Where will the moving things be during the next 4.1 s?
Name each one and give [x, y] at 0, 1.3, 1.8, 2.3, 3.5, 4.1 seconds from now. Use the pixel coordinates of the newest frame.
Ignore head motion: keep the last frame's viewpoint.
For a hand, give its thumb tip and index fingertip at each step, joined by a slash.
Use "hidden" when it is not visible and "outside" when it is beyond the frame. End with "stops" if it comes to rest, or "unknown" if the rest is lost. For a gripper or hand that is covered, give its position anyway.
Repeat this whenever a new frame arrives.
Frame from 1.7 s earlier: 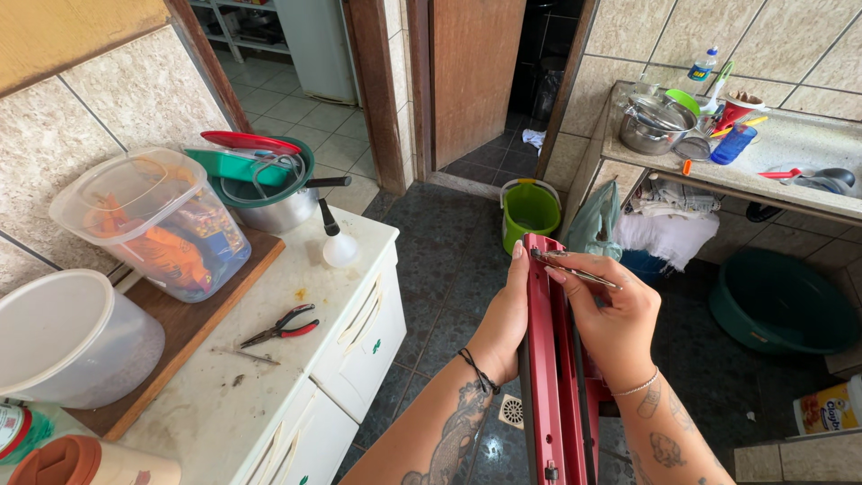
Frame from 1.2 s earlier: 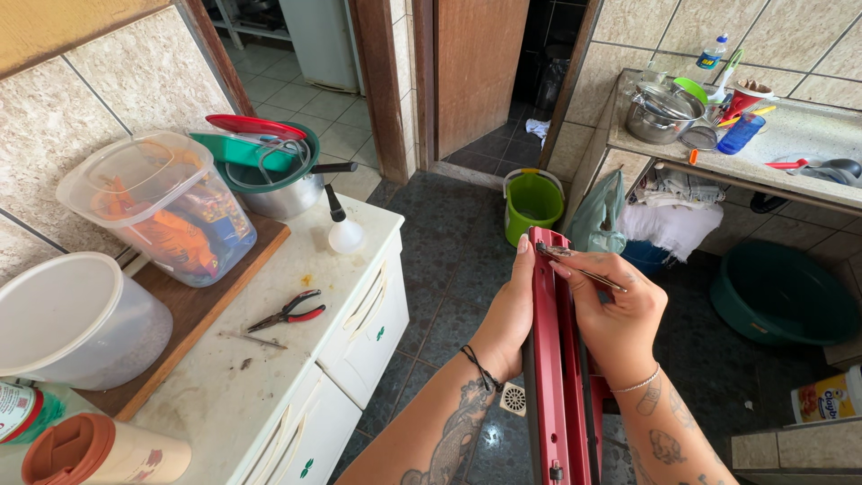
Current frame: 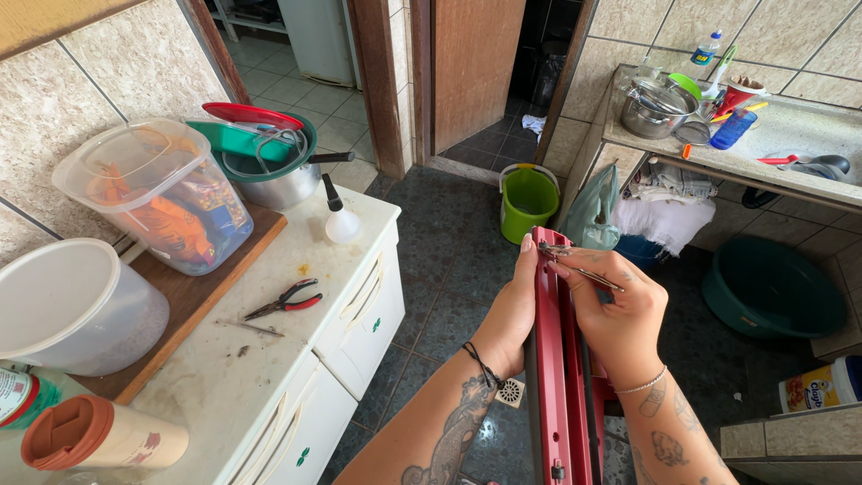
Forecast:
red vacuum cleaner floor head: [564, 373] [570, 369] [552, 372] [436, 366] [318, 410] [316, 397]
metal tweezers: [583, 271] [604, 267] [638, 241] [515, 233] [347, 269] [366, 233]
left hand: [524, 240]/[571, 252] [533, 237]/[583, 267] [511, 251]/[564, 277] [390, 269]/[459, 281] [239, 323]/[320, 290] [239, 310]/[328, 294]
right hand: [564, 265]/[568, 259] [582, 257]/[584, 255] [638, 240]/[638, 231] [516, 227]/[505, 236] [341, 264]/[341, 272] [358, 226]/[359, 240]

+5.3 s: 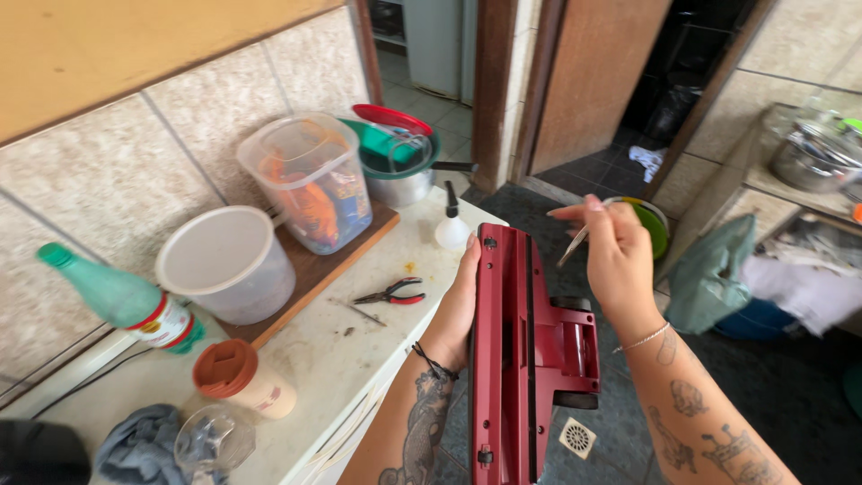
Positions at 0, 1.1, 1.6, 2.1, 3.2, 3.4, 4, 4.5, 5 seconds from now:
red vacuum cleaner floor head: [512, 350] [451, 306] [470, 323] stops
metal tweezers: [576, 240] [437, 209] [446, 243] [456, 245] [453, 237] [452, 237] [453, 243] [460, 227] [451, 236]
left hand: [469, 243]/[511, 257] [378, 231]/[420, 225] [387, 255]/[421, 245] [397, 252]/[430, 241] [392, 248]/[433, 243] [392, 247]/[432, 243] [394, 249]/[436, 242] stops
right hand: [594, 201]/[563, 218] [429, 225]/[426, 212] [435, 251]/[437, 241] [444, 250]/[447, 243] [439, 241]/[446, 235] [440, 243]/[446, 235] [440, 247]/[448, 241] [447, 234]/[454, 225] [438, 243]/[442, 234]

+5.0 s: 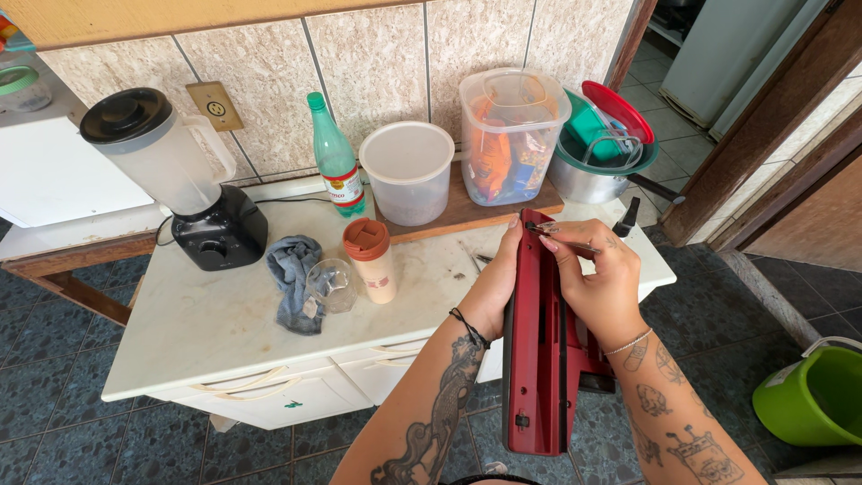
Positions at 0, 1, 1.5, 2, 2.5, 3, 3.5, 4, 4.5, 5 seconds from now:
red vacuum cleaner floor head: [543, 334] [537, 331] [535, 331] [532, 327] [532, 325] [531, 325] [529, 328] stops
metal tweezers: [566, 238] [559, 236] [573, 234] [554, 236] [562, 229] [548, 236] [556, 235] [546, 239] [540, 232] [556, 227]
left hand: [512, 217]/[558, 236] [498, 218]/[550, 234] [503, 217]/[550, 243] [497, 217]/[544, 233] [497, 213]/[546, 232] [494, 215]/[542, 230] [496, 215]/[545, 237] [496, 213]/[545, 232] [501, 214]/[548, 240] [489, 211]/[540, 231]
right hand: [549, 238]/[558, 232] [543, 237]/[550, 229] [554, 231]/[566, 228] [538, 238]/[542, 232] [546, 226]/[555, 224] [534, 237]/[538, 231] [541, 230]/[548, 229] [535, 240]/[537, 236] [546, 236]/[544, 235] [543, 226]/[549, 221]

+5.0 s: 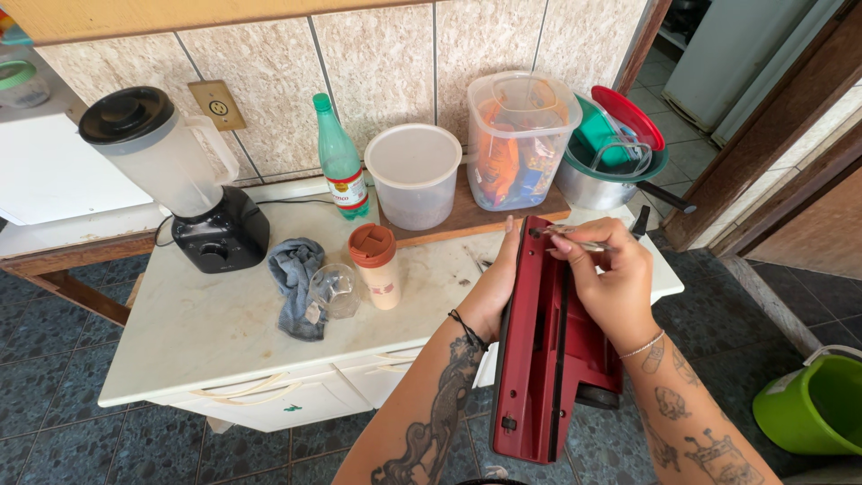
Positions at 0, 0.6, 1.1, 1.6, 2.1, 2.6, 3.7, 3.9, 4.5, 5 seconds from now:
red vacuum cleaner floor head: [540, 339] [483, 340] [414, 424] outside outside outside outside outside outside [415, 480]
metal tweezers: [578, 241] [493, 237] [380, 313] [296, 421] [281, 448] [302, 474] [360, 426] [357, 425] [354, 407] [359, 399]
left hand: [506, 222]/[557, 242] [429, 220]/[483, 237] [311, 338]/[375, 326] [235, 448]/[304, 410] [220, 479]/[289, 430] outside/[309, 448] [302, 442]/[354, 407] [300, 441]/[353, 408] [294, 440]/[344, 399] [301, 426]/[349, 390]
right hand: [564, 240]/[571, 235] [482, 236]/[482, 234] [365, 327]/[369, 315] [290, 437]/[287, 429] [272, 457]/[272, 451] [296, 484]/[292, 482] [351, 437]/[349, 431] [349, 436]/[349, 430] [347, 417]/[347, 409] [352, 409]/[352, 403]

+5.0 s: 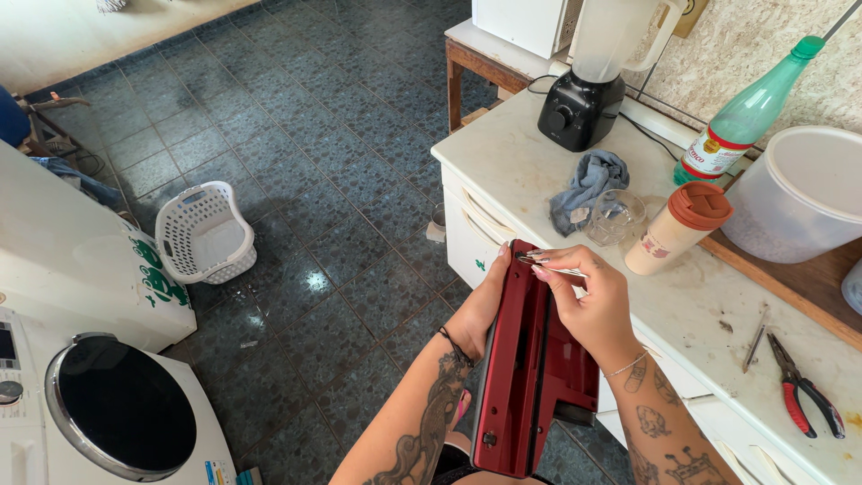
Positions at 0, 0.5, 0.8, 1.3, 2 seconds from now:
red vacuum cleaner floor head: [519, 358] [521, 359] [528, 362] [527, 359] [487, 241]
metal tweezers: [555, 267] [559, 265] [565, 267] [586, 260] [550, 189]
left hand: [503, 246]/[542, 267] [507, 245]/[547, 268] [512, 248]/[552, 269] [512, 245]/[554, 267] [446, 167]/[479, 183]
right hand: [544, 267]/[548, 264] [547, 266]/[551, 264] [555, 266]/[561, 265] [569, 259]/[580, 255] [540, 188]/[547, 187]

